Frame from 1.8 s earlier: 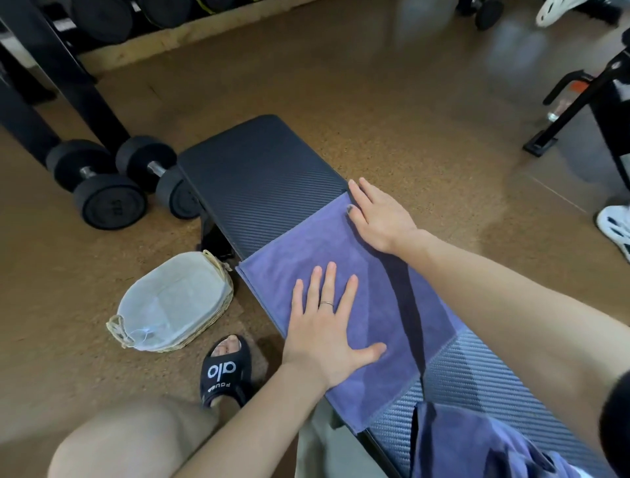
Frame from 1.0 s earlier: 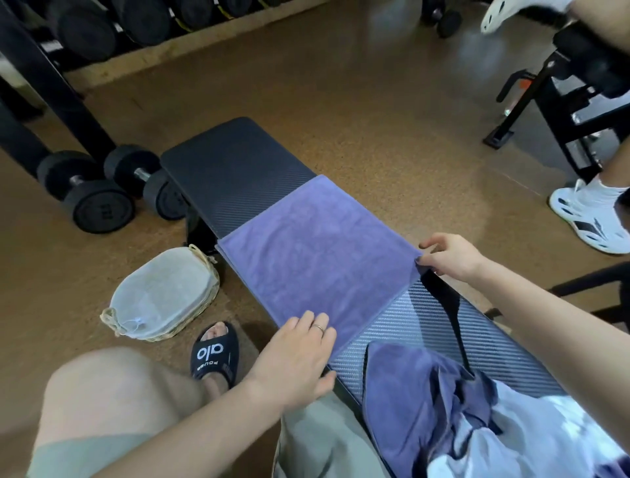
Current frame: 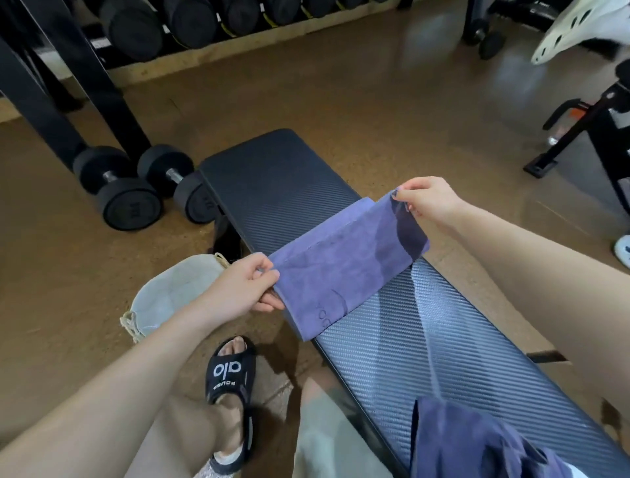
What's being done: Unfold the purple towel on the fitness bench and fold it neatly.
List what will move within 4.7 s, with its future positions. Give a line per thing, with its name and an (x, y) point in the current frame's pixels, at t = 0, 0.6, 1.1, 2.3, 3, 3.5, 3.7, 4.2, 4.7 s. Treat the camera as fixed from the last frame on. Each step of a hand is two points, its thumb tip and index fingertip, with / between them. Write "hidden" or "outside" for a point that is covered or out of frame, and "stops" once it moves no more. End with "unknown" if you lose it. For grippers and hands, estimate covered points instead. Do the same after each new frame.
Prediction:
purple towel: (346, 266) (332, 258) (331, 259) (327, 254) (331, 268) (337, 279) (336, 276) (336, 276) (336, 264)
left hand: (277, 270)/(272, 276) (261, 262)/(258, 270) (258, 263)/(256, 265) (296, 312)/(280, 296) (321, 337)/(317, 335) (321, 348)/(304, 335) (330, 352)/(312, 314) (320, 355)/(330, 347) (316, 309)/(315, 312)
right hand: (395, 196)/(397, 198) (373, 194)/(372, 199) (370, 192)/(368, 196) (310, 183)/(299, 171) (380, 327)/(382, 296) (398, 335)/(383, 304) (405, 361)/(379, 328) (414, 355)/(378, 327) (393, 315)/(385, 308)

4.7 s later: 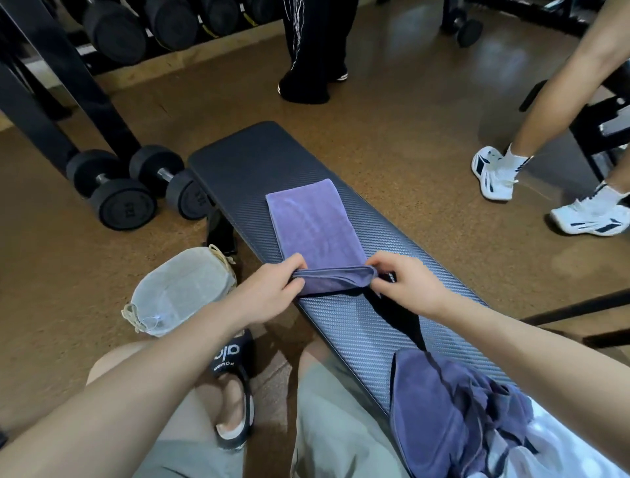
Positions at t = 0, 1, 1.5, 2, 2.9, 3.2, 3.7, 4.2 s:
purple towel: (317, 238) (313, 235) (311, 233) (311, 230) (310, 221) (309, 220) (309, 220) (306, 214)
left hand: (301, 279)/(300, 281) (291, 262)/(296, 263) (288, 257)/(289, 259) (304, 282)/(304, 279) (282, 234)/(285, 228) (282, 227)/(283, 228) (279, 238)/(286, 231) (290, 255)/(293, 242)
right hand: (372, 281)/(365, 275) (363, 245)/(365, 253) (357, 240)/(363, 249) (359, 254)/(354, 253) (352, 218)/(349, 225) (341, 217)/(353, 224) (341, 216)/(350, 217) (348, 247)/(342, 219)

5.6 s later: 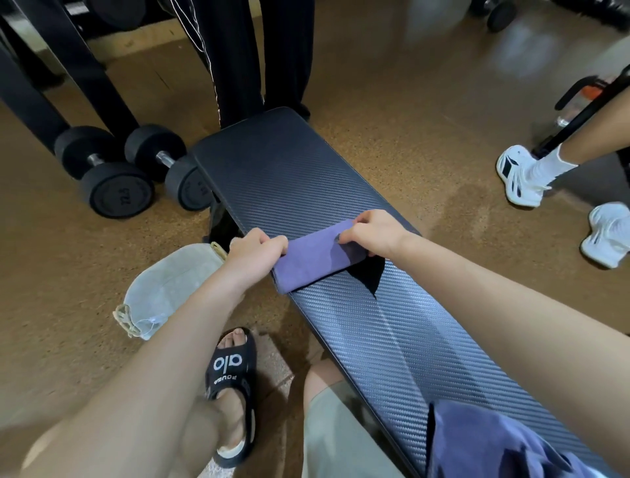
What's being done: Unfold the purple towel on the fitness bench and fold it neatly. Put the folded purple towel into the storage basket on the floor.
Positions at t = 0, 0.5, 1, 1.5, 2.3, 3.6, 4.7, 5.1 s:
purple towel: (317, 256) (265, 277) (183, 258) (194, 268) (212, 271) (205, 272) stops
purple towel: (490, 443) (490, 443) (490, 443) (490, 443) (490, 443) (490, 443) (428, 355) (444, 380)
white towel: outside outside outside outside outside outside (583, 477) outside
left hand: (284, 244)/(273, 249) (233, 257)/(229, 248) (157, 228)/(149, 213) (184, 249)/(177, 238) (203, 264)/(198, 262) (472, 391)/(458, 343) (440, 307)/(410, 260) (473, 376)/(463, 360)
right hand: (338, 238)/(348, 237) (300, 274)/(304, 271) (214, 274)/(216, 272) (203, 280)/(214, 277) (221, 279)/(223, 274) (491, 334)/(487, 340) (487, 401)/(485, 333) (487, 367)/(494, 350)

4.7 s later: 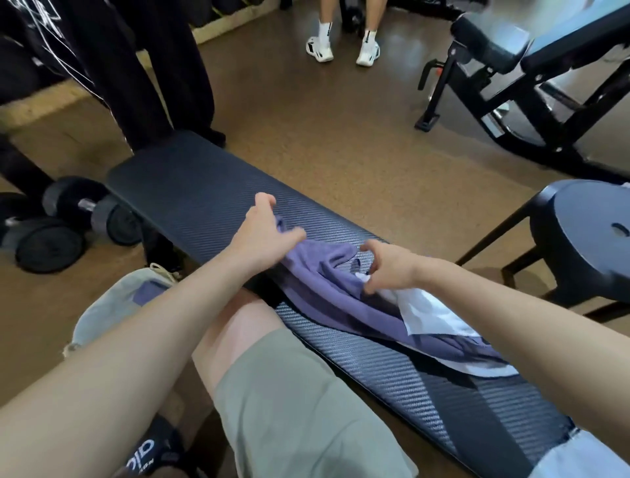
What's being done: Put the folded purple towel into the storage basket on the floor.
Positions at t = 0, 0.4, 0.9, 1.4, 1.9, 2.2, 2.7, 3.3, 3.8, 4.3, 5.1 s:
purple towel: (345, 291) (360, 307) (330, 283) (332, 293) (329, 283) (303, 268) (308, 248) (292, 272) (273, 262) (266, 242) (246, 213)
white towel: (438, 320) (430, 316) (450, 331) (429, 320) (413, 328) (399, 326) (399, 332) (422, 332) stops
left hand: (301, 228)/(278, 205) (343, 273)/(337, 266) (274, 217)/(266, 229) (316, 291)/(324, 269) (309, 293)/(324, 239) (327, 272)/(335, 259) (327, 255)/(315, 248) (234, 243)/(210, 218) (203, 225)/(203, 224) (169, 216)/(176, 223) (158, 189)/(146, 216)
right hand: (364, 291)/(360, 250) (346, 261)/(349, 248) (383, 266)/(399, 270) (376, 268)/(378, 257) (395, 286)/(405, 255) (397, 274)/(409, 253) (378, 288)/(376, 267) (341, 247)/(344, 243) (257, 243)/(266, 251) (254, 213)/(268, 215) (237, 167)/(258, 154)

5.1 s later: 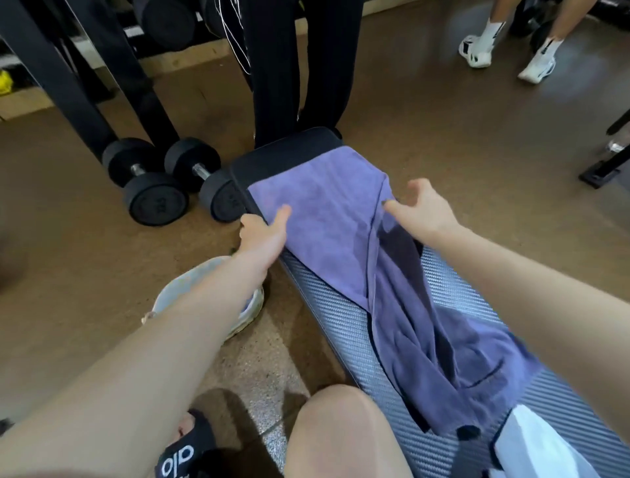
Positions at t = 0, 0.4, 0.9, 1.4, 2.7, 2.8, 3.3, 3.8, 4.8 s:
purple towel: (389, 276) (369, 270) (355, 245) (356, 243) (380, 290) (384, 309) (391, 323) (384, 329) (383, 305)
left hand: (289, 204)/(261, 224) (330, 268)/(321, 282) (302, 262)/(299, 270) (350, 267)/(357, 271) (358, 367)/(355, 359) (374, 399)/(358, 375) (366, 431)/(366, 429) (301, 288)/(267, 276) (257, 214)/(251, 215)
right hand: (386, 202)/(410, 188) (369, 270)/(387, 268) (444, 235)/(465, 244) (363, 294)/(388, 290) (574, 335)/(562, 342) (563, 375)/(560, 389) (538, 355)/(551, 338) (419, 255)/(415, 231) (395, 182)/(402, 173)

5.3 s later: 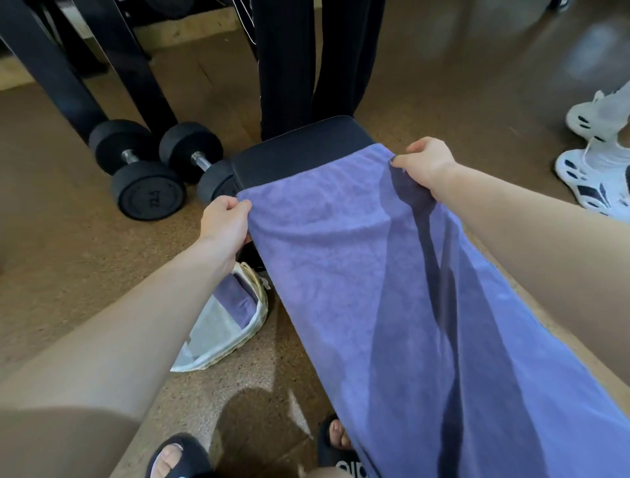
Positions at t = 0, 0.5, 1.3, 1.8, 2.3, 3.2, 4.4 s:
purple towel: (413, 320) (389, 275) (414, 312) (418, 327) (425, 327) (424, 334) (414, 353)
left hand: (244, 204)/(241, 211) (226, 175)/(232, 182) (365, 378)/(323, 323) outside outside/(494, 477) outside (386, 431)/(362, 413)
right hand: (390, 157)/(404, 149) (388, 129)/(379, 115) (547, 326)/(544, 327) (605, 398)/(600, 394) (629, 396)/outside (610, 419)/(616, 380) (570, 377)/(577, 334)

